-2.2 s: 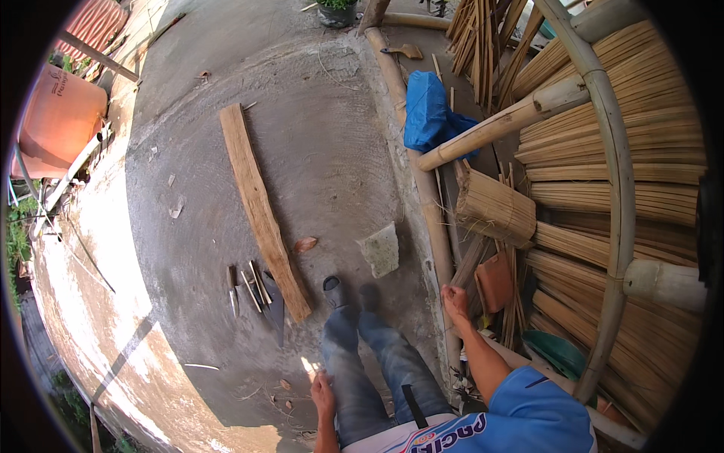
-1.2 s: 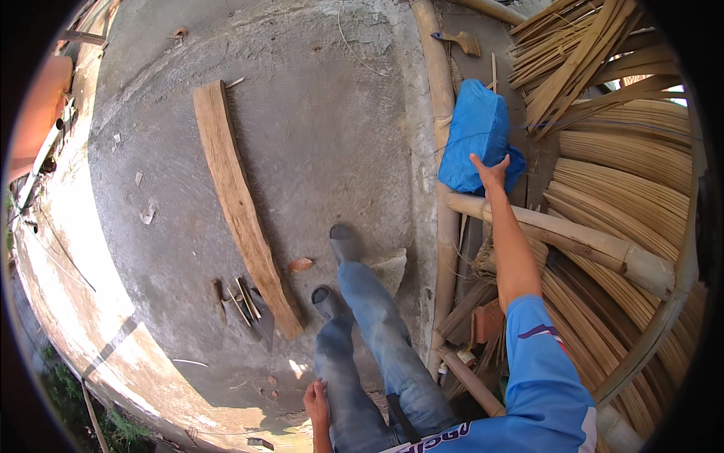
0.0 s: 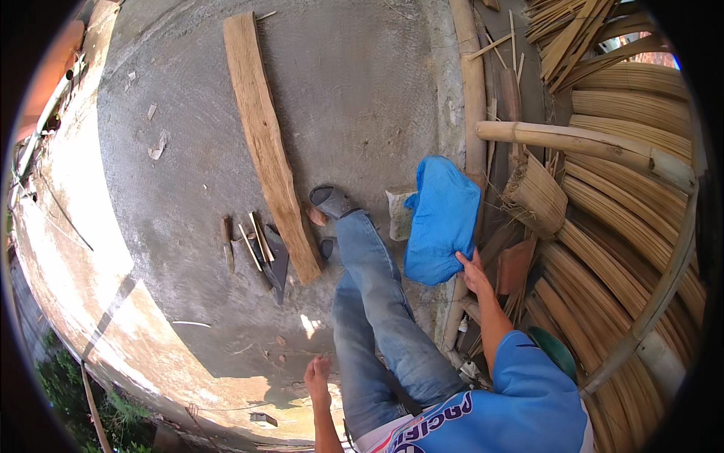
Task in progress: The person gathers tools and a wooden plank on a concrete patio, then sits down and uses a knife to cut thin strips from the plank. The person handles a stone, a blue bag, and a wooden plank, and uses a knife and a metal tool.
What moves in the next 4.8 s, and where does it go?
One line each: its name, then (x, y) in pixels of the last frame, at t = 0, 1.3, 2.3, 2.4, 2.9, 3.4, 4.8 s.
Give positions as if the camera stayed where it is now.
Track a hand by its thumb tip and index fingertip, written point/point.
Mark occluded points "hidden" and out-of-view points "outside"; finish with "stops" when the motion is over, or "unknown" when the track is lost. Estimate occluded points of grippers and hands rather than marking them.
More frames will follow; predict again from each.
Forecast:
blue plastic bag: (441, 221) (474, 262) (436, 321) (428, 286) (474, 126) (424, 217) (429, 228)
left hand: (316, 360)/(322, 356) (317, 341)/(324, 337) (319, 338)/(325, 333) (319, 336)/(326, 331) (322, 336)/(329, 330) (321, 334)/(327, 329) (399, 268)/(408, 261)
right hand: (456, 253)/(465, 243) (481, 262)/(500, 257) (429, 320)/(430, 305) (437, 280)/(439, 265) (483, 173)/(497, 163) (433, 228)/(445, 212) (450, 174)/(451, 163)

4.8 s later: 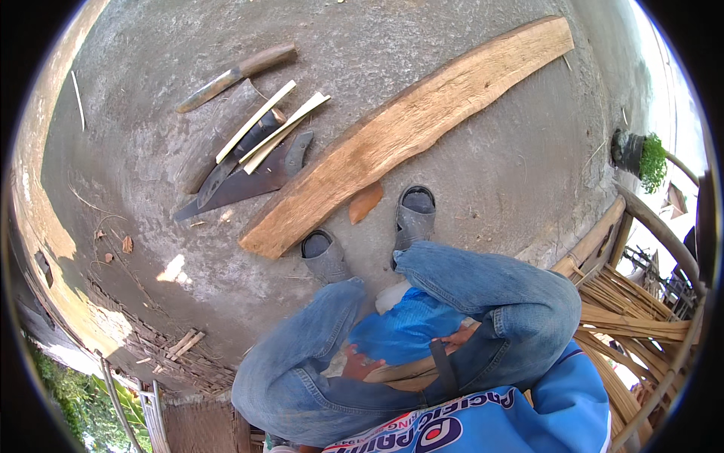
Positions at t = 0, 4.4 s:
blue plastic bag: (405, 326) (386, 347)
left hand: (362, 345)/(367, 340) outside

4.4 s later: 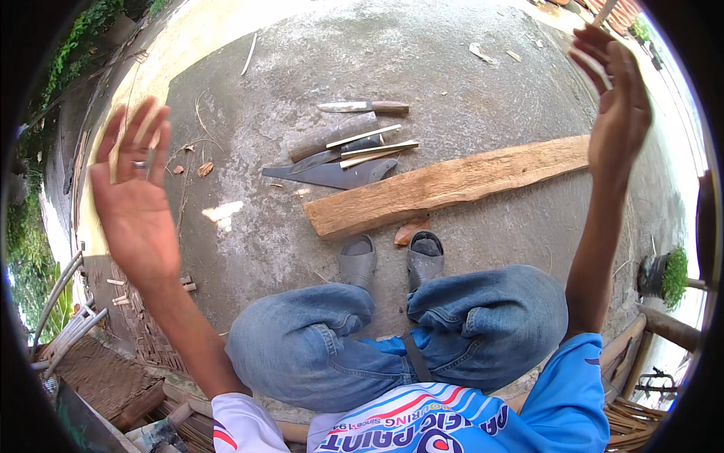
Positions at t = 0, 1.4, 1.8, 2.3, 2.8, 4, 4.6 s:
long wooden plank: (452, 181) (454, 182) (433, 186) (346, 212) (349, 223) (325, 222) (332, 223)
wooden-handled knife: (362, 108) (362, 108) (362, 108) (362, 108) (362, 108) (362, 108) (367, 88)
half-round bamboo section: (331, 136) (331, 136) (331, 136) (331, 136) (331, 136) (331, 136) (329, 112)
thin bamboo strip: (379, 148) (383, 142) (431, 136) (409, 150) (505, 141) (473, 174) (473, 174)
left hand: (81, 204)/(107, 139) (328, 221)/(325, 229) (300, 224)/(302, 228) (161, 279)/(153, 286) (319, 267)/(307, 217) (267, 162)/(260, 163) (279, 116)/(280, 120)

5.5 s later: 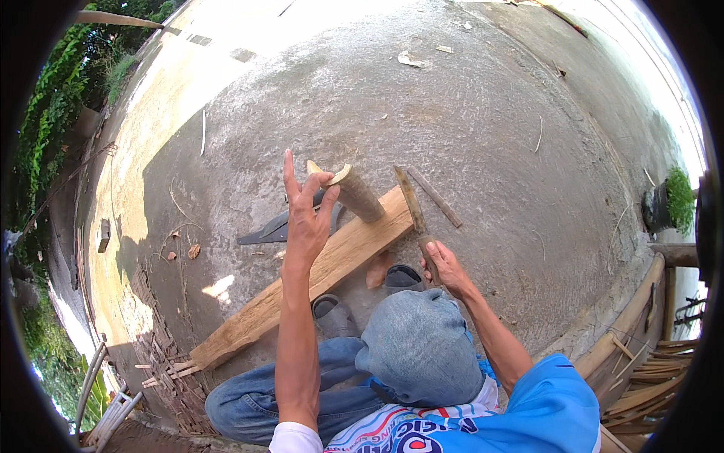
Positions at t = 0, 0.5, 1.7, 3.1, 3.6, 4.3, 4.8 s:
wooden-handled knife: (416, 217) (411, 226) (459, 205) (475, 208) (437, 221) (379, 227) (377, 232)
half-round bamboo section: (351, 193) (350, 198) (349, 208) (345, 217) (350, 214) stops
left hand: (335, 187)/(329, 177) (337, 195)/(327, 185) (282, 227)/(294, 223) (316, 200)/(312, 202) (321, 195)/(323, 197) (326, 200)/(325, 198) (323, 202)/(322, 199)
right hand: (430, 244)/(423, 254) (417, 252)/(416, 250) (422, 216)/(429, 211) (465, 226)/(473, 230) (427, 248)/(430, 244) (376, 262)/(378, 230) (374, 260)/(377, 233)

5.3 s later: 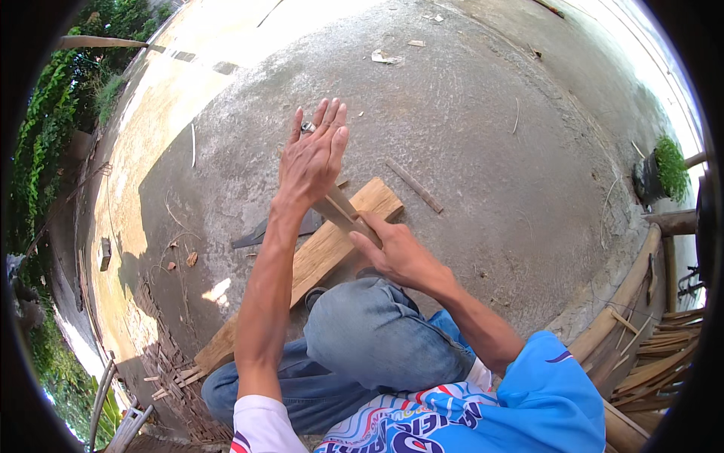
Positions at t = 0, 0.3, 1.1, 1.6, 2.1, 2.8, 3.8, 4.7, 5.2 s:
wooden-handled knife: (345, 213) (350, 223) (355, 221) (351, 207) (354, 202) (351, 219) (354, 201) (415, 210) (394, 218)
half-round bamboo section: (331, 206) (331, 206) (331, 206) (331, 206) (343, 216) stops
left hand: (344, 132)/(341, 104) (337, 125)/(339, 87) (333, 135)/(328, 105) (319, 118)/(313, 90) (344, 135)/(337, 113) (358, 143)/(348, 114) (367, 144)/(347, 177) (368, 135)/(350, 156) (314, 187)/(313, 192)
right hand: (355, 237)/(360, 220) (360, 241)/(367, 234) (358, 236)/(370, 231) (367, 233)/(379, 225) (372, 232)/(389, 222) (367, 246)/(381, 239) (387, 219)/(392, 202) (416, 221)/(429, 217) (399, 248)/(411, 243)

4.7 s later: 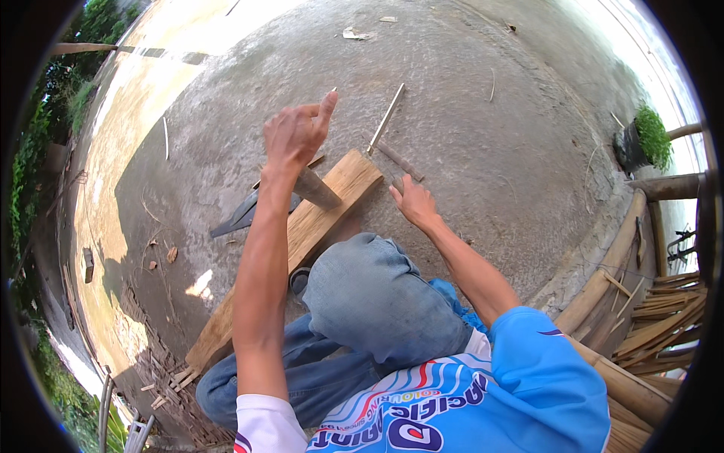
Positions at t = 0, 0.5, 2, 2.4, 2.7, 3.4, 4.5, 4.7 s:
wooden-handled knife: (390, 178) (370, 188) (300, 168) (298, 168) (296, 167) (324, 175) (395, 179) (362, 155)
half-round bamboo section: (315, 188) (313, 188) (306, 173) (308, 173) (306, 172) (318, 187) (309, 173) (311, 170)
left hand: (337, 98)/(320, 124) (284, 157)/(283, 163) (285, 162)/(284, 162) (285, 164)/(285, 163) (279, 163)/(278, 159) (327, 102)/(321, 129) (294, 170)/(286, 164) (303, 164)/(293, 159)
right hand: (392, 189)/(406, 185) (378, 218)/(390, 213) (327, 205)/(335, 186) (326, 208)/(336, 188) (325, 205)/(337, 197) (356, 206)/(359, 189) (392, 211)/(398, 215) (368, 203)/(376, 207)

